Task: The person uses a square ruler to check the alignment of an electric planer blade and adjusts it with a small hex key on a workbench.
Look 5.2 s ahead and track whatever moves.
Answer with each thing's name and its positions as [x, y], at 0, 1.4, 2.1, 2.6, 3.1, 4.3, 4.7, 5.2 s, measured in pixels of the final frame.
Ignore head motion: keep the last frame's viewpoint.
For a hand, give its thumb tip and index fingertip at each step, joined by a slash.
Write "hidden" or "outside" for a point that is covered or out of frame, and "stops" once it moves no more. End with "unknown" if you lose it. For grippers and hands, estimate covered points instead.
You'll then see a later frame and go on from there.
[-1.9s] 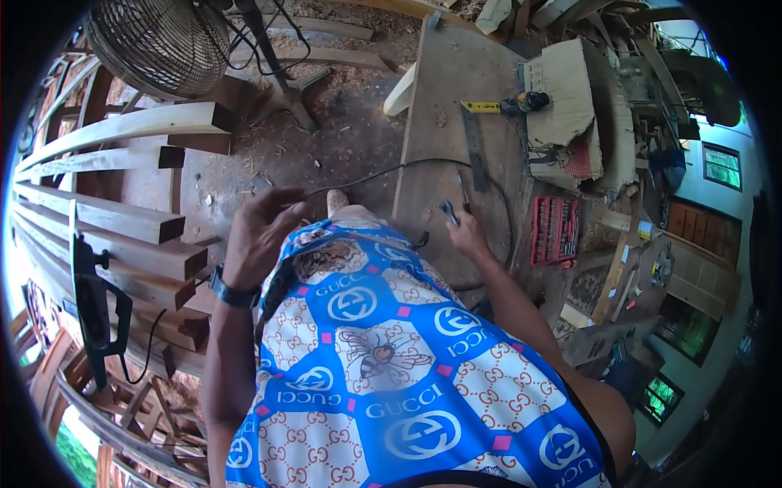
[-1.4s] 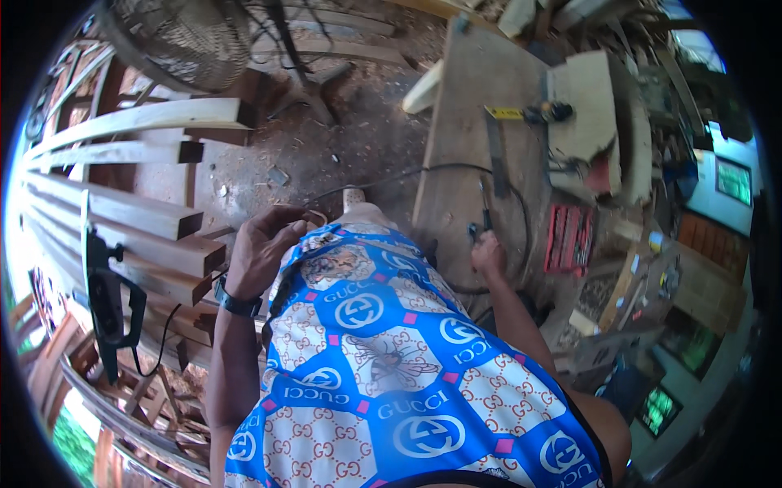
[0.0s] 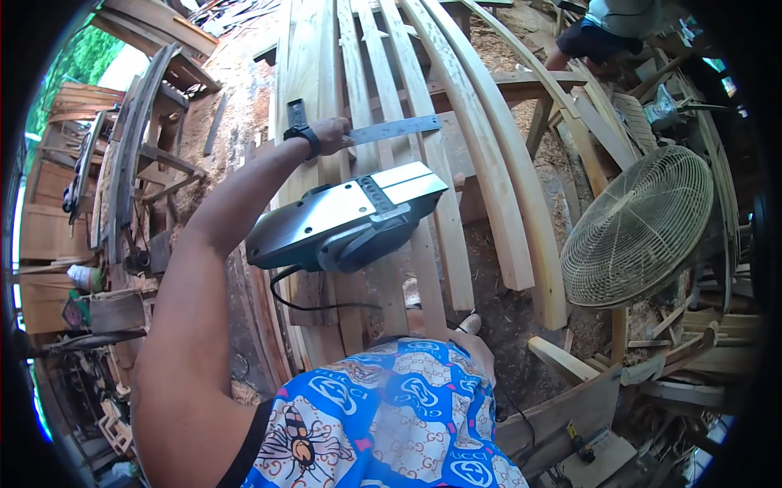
black-handled try square: [367, 133] [334, 171] [335, 171] [332, 172] [333, 197] [337, 203] [312, 157] [338, 142]
left hand: [356, 144]/[347, 135] [318, 184]/[315, 163] [319, 183]/[317, 161] [319, 183]/[317, 158] [319, 206]/[316, 189] [320, 212]/[314, 198] [306, 171]/[296, 166] [334, 152]/[324, 151]
right hand: [479, 398]/[478, 402] [403, 231]/[393, 215] [402, 230]/[382, 218] [399, 230]/[380, 216] [403, 227]/[393, 210] [401, 226]/[389, 208] [401, 233]/[394, 214] [404, 238]/[393, 223]

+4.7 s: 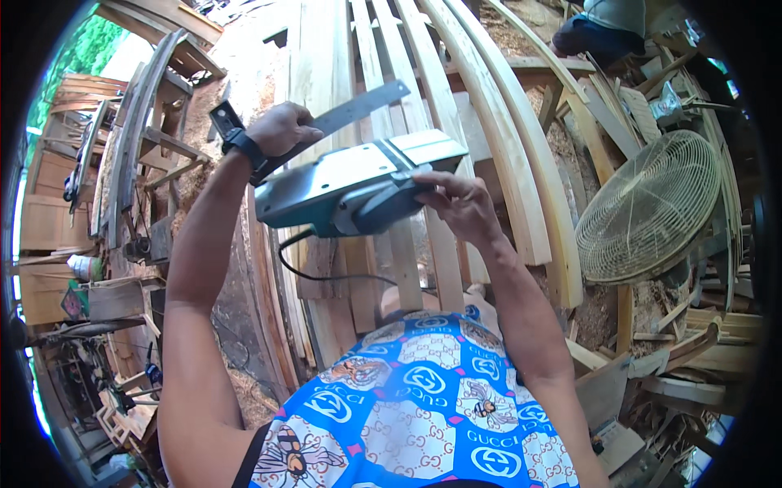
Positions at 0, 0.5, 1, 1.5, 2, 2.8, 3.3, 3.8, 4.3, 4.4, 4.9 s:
teal electric planer: [360, 185] [359, 184] [362, 187] [361, 186] [367, 205] [412, 258] [412, 257] [411, 257] [394, 247] [390, 247] [374, 238]
black-handled try square: [328, 122] [351, 114] [383, 112] [375, 117] stops
left hand: [320, 137]/[309, 133] [347, 124]/[336, 123] [386, 125]/[374, 117] [352, 158]/[356, 154] [354, 193]/[359, 177] [395, 281]/[375, 206] [395, 279]/[375, 206] [396, 276]/[375, 207] [393, 231]/[379, 200] [391, 224]/[369, 204] [389, 198]/[377, 192]
right hand: [419, 198]/[413, 177] [423, 202]/[412, 185] [424, 207]/[415, 190] [423, 206]/[418, 188] [444, 226]/[440, 213] [460, 263]/[457, 262] [456, 260]/[454, 259] [456, 261]/[454, 258] [491, 288]/[492, 281] [508, 311]/[510, 305] [534, 427]/[542, 435]

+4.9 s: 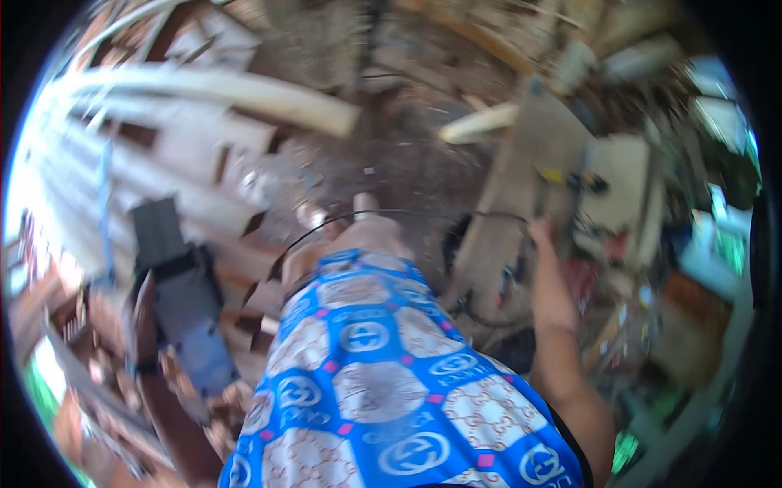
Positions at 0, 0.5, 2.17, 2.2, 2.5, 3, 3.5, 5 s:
teal electric planer: [181, 299] [190, 292] [175, 288] [175, 287] [173, 288] [191, 294] [207, 288] [199, 287]
yellow-handled try square: [540, 193] [545, 195] [156, 208] [154, 210] [128, 215] [110, 223] [76, 156] [99, 231]
left hand: [147, 279]/[151, 273] [158, 269]/[167, 287] [134, 247]/[150, 252] [135, 247]/[151, 251] [131, 251]/[150, 242] [157, 275]/[171, 260] [156, 272]/[173, 263] [151, 269]/[169, 254]
right hand: [526, 219]/[543, 216] [540, 201]/[542, 206] [203, 239]/[193, 244] [201, 239]/[191, 245] [189, 228]/[176, 234] [183, 229]/[173, 230] [145, 181]/[133, 167] [102, 254]/[94, 245]

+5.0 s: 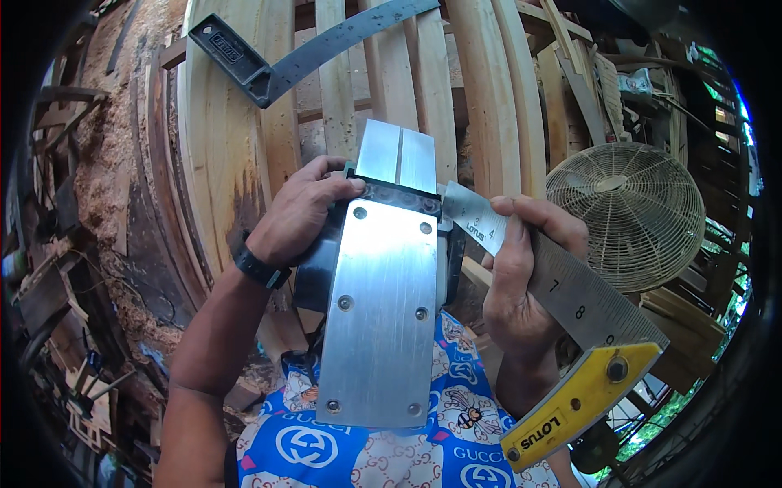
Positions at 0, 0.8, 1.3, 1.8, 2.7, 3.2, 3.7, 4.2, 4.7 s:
yellow-handled try square: [593, 311] [635, 198] [625, 218] [615, 288] [554, 340] [610, 289] [578, 321] [552, 340] [544, 339]
right hand: [517, 229]/[520, 201] [574, 170]/[564, 157] [560, 175]/[553, 158] [544, 221]/[550, 189] [501, 239]/[505, 212] [547, 229]/[542, 203] [512, 238]/[507, 212] [495, 239]/[491, 211] [492, 242]/[483, 213]

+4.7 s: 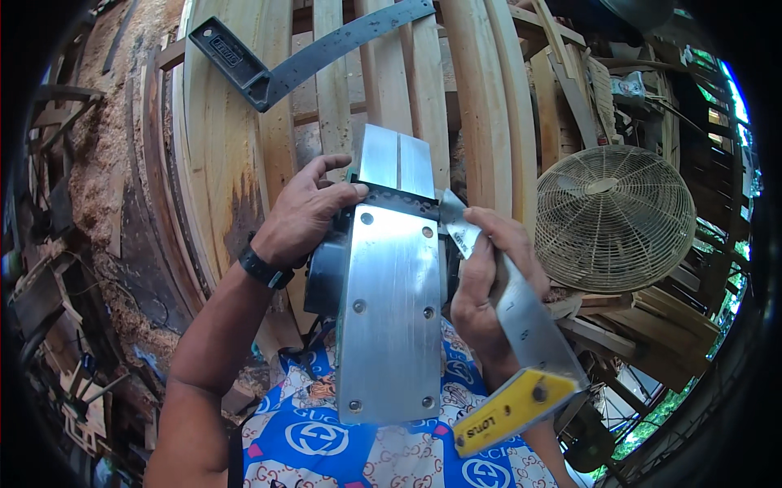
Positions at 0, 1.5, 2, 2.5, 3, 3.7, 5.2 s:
teal electric planer: [392, 271] [383, 270] [377, 270] [371, 270] [354, 268] [361, 270] [371, 271]
yellow-handled try square: [535, 335] [494, 348] [524, 353] [581, 325] [560, 337] [572, 319] [603, 211]
left hand: [363, 186]/[348, 162] [354, 185]/[352, 165] [351, 181]/[347, 163] [356, 172]/[349, 166] [350, 176]/[342, 161] [354, 188]/[349, 162] [361, 185]/[346, 162]
right hand: [484, 243]/[475, 215] [461, 247]/[463, 223] [488, 258]/[486, 234] [548, 251]/[544, 207] [510, 259]/[507, 227] [512, 236]/[502, 216] [508, 178]/[495, 178]

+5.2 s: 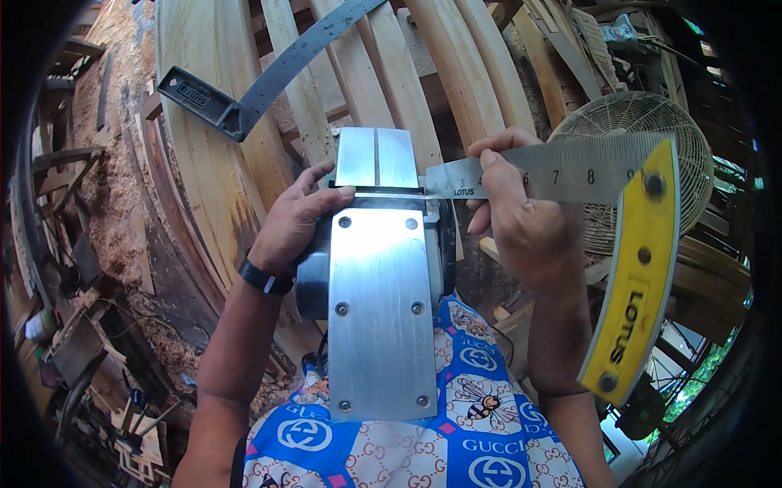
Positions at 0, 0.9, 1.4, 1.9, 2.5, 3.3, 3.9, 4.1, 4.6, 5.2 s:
yellow-handled try square: [602, 170] [602, 261] [590, 251] [562, 314] [568, 304] [518, 344] [524, 335] [534, 328] [502, 352] [509, 348]
right hand: [488, 153]/[477, 156] [514, 199]/[498, 186] [533, 202]/[511, 191] [485, 225]/[478, 199] [494, 223]/[487, 196] [467, 246]/[469, 219] [484, 258]/[486, 234] [485, 252]/[489, 233] [459, 254]/[469, 224] [465, 252]/[477, 227]

